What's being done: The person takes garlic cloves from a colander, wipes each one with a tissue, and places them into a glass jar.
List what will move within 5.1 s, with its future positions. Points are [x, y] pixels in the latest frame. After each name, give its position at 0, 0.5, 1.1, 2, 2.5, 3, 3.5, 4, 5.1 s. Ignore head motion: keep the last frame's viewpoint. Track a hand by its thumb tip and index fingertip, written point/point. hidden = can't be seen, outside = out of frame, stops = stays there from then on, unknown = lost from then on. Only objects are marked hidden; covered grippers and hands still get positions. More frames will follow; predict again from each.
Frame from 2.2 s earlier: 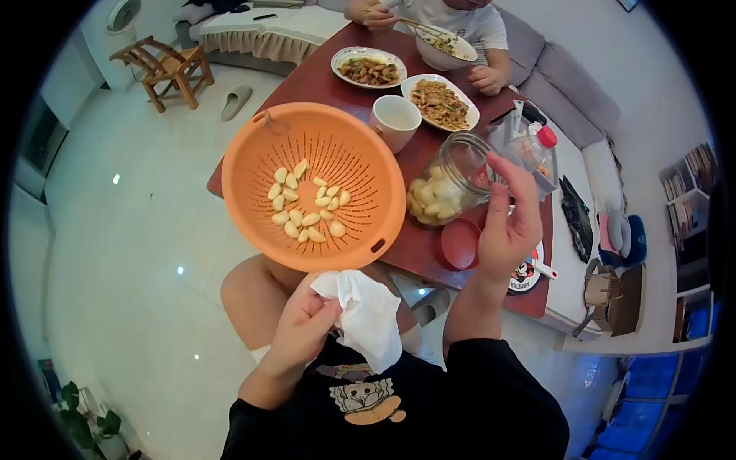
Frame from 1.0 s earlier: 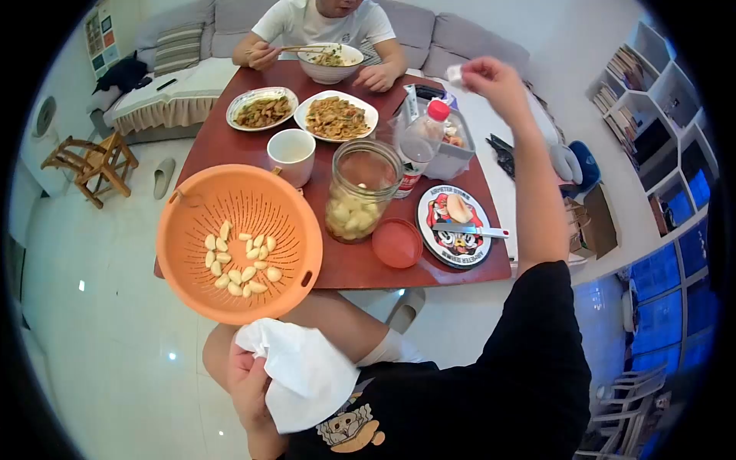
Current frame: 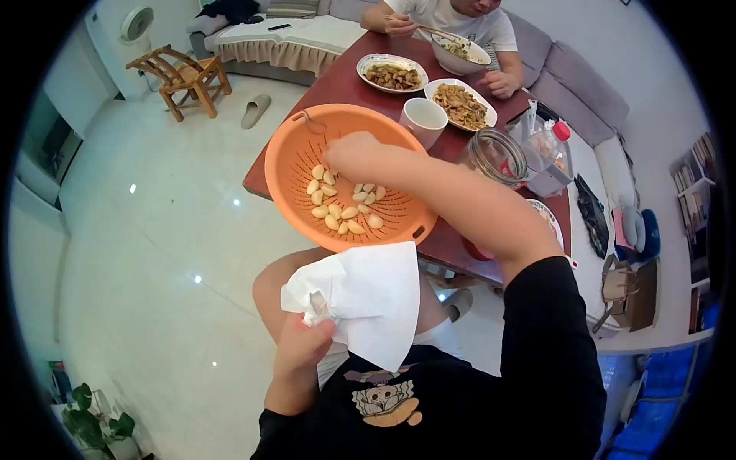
white tissue: [362, 299] [318, 273] [407, 282] [394, 283] [393, 283] [379, 273] [388, 274] [386, 267] [376, 309]
peeled garlic clove: [342, 201] [342, 269] hidden hidden [395, 272] [398, 265] [414, 243] [420, 254] [407, 279]
left hand: [330, 320]/[328, 270] [302, 286]/[307, 255] [397, 272]/[392, 246] [361, 255]/[399, 236] [361, 266]/[382, 242] [359, 271]/[376, 245] [381, 278]/[388, 245] [373, 286]/[385, 245] [389, 292]/[385, 274]
right hand: [346, 166]/[341, 167] [359, 274]/[358, 260] [463, 265]/[430, 217] [428, 280]/[421, 262] [431, 286]/[429, 273] [404, 271]/[407, 253] [414, 249]/[428, 240] [409, 265]/[433, 250] [405, 289]/[412, 269]

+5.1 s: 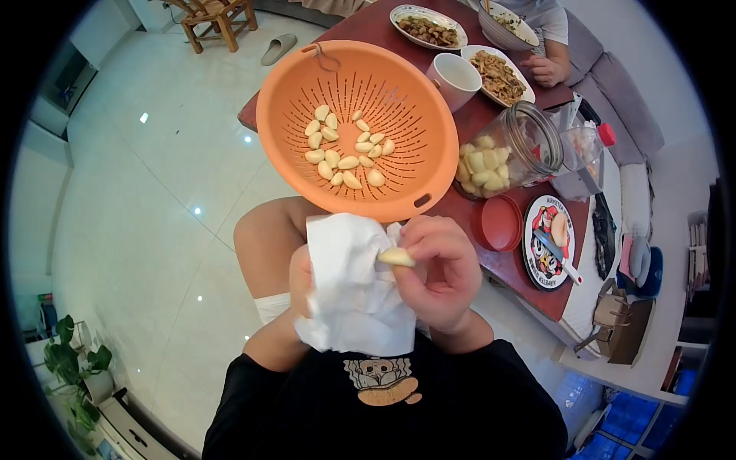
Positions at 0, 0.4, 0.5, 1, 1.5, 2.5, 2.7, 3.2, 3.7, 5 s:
white tissue: [351, 285] [346, 286] [348, 283] [366, 288] [353, 286] [295, 254] [315, 250] [313, 243] [344, 252] [293, 265]
peeled garlic clove: [396, 256] [408, 253] [404, 259] [513, 214] hidden hidden hidden hidden hidden hidden
peeled garlic clove: [375, 177] [375, 177] [375, 177] [375, 177] [375, 177] hidden hidden hidden hidden [315, 272]
left hand: [370, 267]/[371, 245] [371, 262]/[362, 246] [373, 258]/[366, 238] [380, 266]/[377, 250] [359, 259]/[361, 223] [285, 242]/[301, 213] [296, 237]/[311, 214] [338, 252]/[341, 211] [353, 253]/[370, 226] [299, 222]/[330, 199]
right hand: [391, 268]/[405, 247] [408, 275]/[410, 241] [401, 274]/[408, 244] [516, 213]/[529, 212] [558, 148]/[560, 148] [379, 171]/[380, 162] [383, 171]/[384, 166] [335, 270]/[323, 244] [371, 273]/[371, 244] [341, 297]/[341, 234]

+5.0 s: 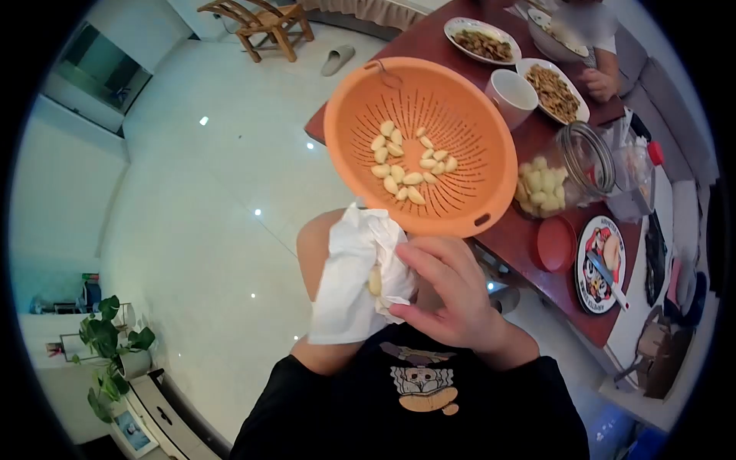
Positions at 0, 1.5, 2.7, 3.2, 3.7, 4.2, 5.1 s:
white tissue: [357, 274] [387, 267] [341, 260] [327, 255] [330, 248] [361, 261] [379, 279]
peeled garlic clove: [375, 282] [414, 283] hidden hidden hidden hidden hidden
peeled garlic clove: [381, 155] [381, 155] [381, 155] [381, 155] [384, 190] [380, 271] [412, 284]
left hand: [365, 235]/[395, 215] [400, 271]/[422, 264] [324, 242]/[361, 227] [309, 241]/[348, 230] [323, 206]/[362, 207] [381, 274]/[397, 231] [408, 279]/[415, 266]
right hand: [399, 307]/[404, 249] [410, 296]/[424, 270] [431, 153]/[423, 144] [392, 151]/[386, 145] [382, 181]/[375, 192] [387, 290]/[369, 257] [418, 297]/[411, 269]

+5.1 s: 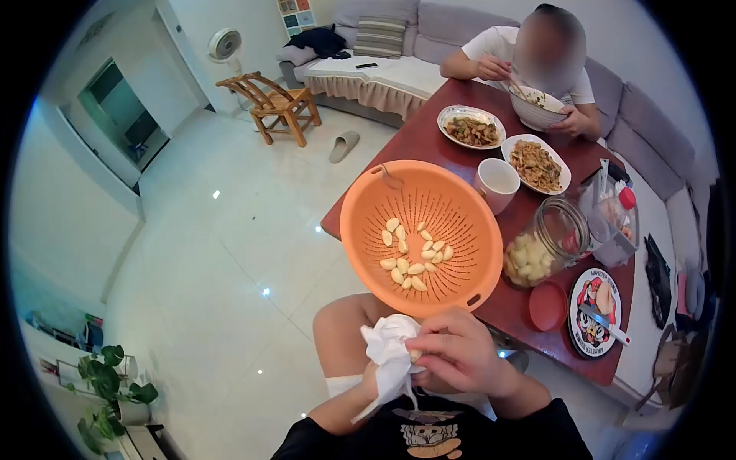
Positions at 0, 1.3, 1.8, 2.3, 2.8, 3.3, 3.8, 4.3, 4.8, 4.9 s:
white tissue: [389, 354] [390, 353] [356, 343] [345, 338] [374, 327] [372, 339] [377, 343] [377, 353] [381, 349] [387, 346]
peeled garlic clove: [392, 224] [392, 224] [388, 224] [388, 218] [406, 339] [411, 336] [413, 344] [405, 357] [410, 358] [414, 354]
left hand: [414, 353]/[420, 342] [392, 323]/[404, 335] [352, 325]/[377, 339] [345, 315]/[365, 319] [383, 333]/[401, 330] [380, 320]/[393, 304] [394, 338]/[405, 317] [393, 350]/[406, 327] [394, 350]/[408, 333] [401, 352]/[419, 336]
right hand: [421, 364]/[414, 343] [591, 237]/[604, 218] [398, 228]/[392, 228] [385, 231]/[385, 215] [398, 347]/[396, 331] [415, 344]/[409, 327] [417, 350]/[412, 334] [411, 367]/[402, 343] [412, 367]/[397, 349] [415, 361]/[398, 345]

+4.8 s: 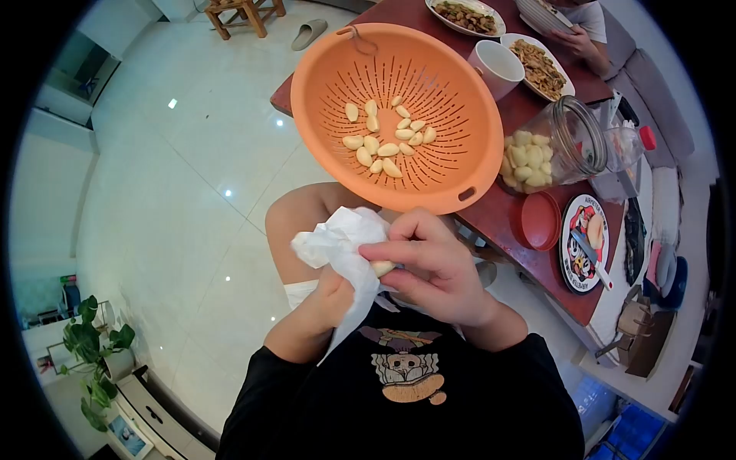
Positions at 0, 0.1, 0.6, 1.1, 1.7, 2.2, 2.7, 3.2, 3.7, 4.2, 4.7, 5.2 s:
white tissue: [345, 255] [353, 251] [348, 255] [346, 264] [356, 256] [333, 249] [359, 238] [375, 250] [386, 247] [379, 253] [384, 251] [388, 261]
peeled garlic clove: [382, 267] [388, 262] [376, 273] [400, 277] hidden hidden hidden hidden hidden hidden hidden hidden
peeled garlic clove: [429, 135] [429, 135] [429, 135] [429, 135] [429, 135] [419, 168] [399, 233] [400, 268] [422, 246] [418, 251] [418, 252] [597, 136]
left hand: [362, 258]/[380, 233] [372, 261]/[397, 239] [352, 242]/[372, 216] [362, 257]/[375, 239] [368, 250]/[381, 225] [323, 239]/[349, 219] [377, 227]/[404, 233] [379, 243]/[404, 236] [394, 244]/[420, 242] [380, 235]/[409, 236] [390, 248]/[416, 251] [388, 242]/[406, 223]
right hand: [388, 283]/[368, 259] [392, 275]/[369, 252] [387, 279]/[374, 260] [401, 284]/[405, 267] [516, 146]/[517, 128] [434, 129]/[432, 126] [409, 240]/[395, 219] [396, 280]/[400, 253] [421, 257]/[423, 243] [433, 250]/[427, 248] [420, 251]/[421, 253] [604, 150]/[616, 141]

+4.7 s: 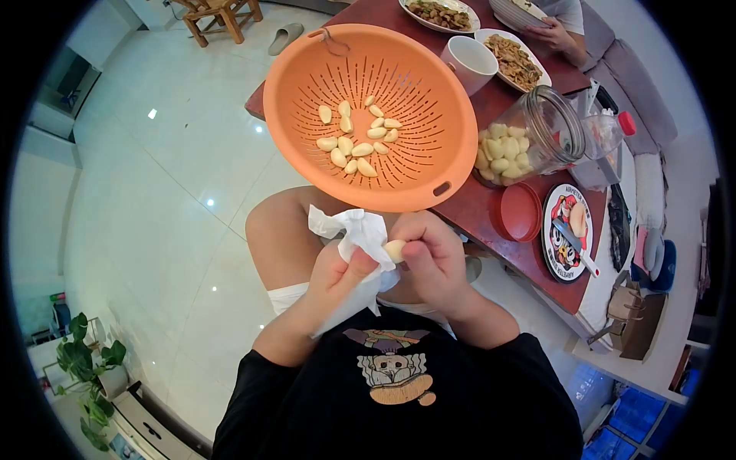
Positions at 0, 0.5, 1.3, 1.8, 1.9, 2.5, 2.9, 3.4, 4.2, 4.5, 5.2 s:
white tissue: [359, 251] [365, 261] [297, 251] [290, 240] [312, 242] [339, 248] [324, 236] [344, 222] [323, 240] [357, 241] [332, 256]
peeled garlic clove: [394, 251] [574, 124] hidden hidden hidden hidden hidden hidden hidden hidden hidden
peeled garlic clove: [366, 168] [366, 168] [349, 197] [334, 227] [331, 232] [360, 268] [355, 255] [369, 245] [376, 256] [589, 133] hidden
left hand: [364, 247]/[392, 249] [364, 242]/[381, 221] [274, 229]/[303, 208] [301, 202]/[326, 203] [319, 227]/[331, 208] [339, 258]/[356, 231] [358, 236]/[349, 217] [341, 250]/[344, 234] [307, 236]/[336, 206] [328, 246]/[348, 210] [300, 244]/[329, 215]
right hand: [395, 249]/[397, 251] [581, 137]/[593, 128] [372, 170]/[382, 159] [343, 239]/[334, 229] [339, 246]/[337, 234] [352, 285]/[361, 255] [365, 275]/[365, 242] [367, 264]/[370, 230] [373, 282]/[377, 241] [581, 149]/[596, 126] [359, 134]/[346, 124]

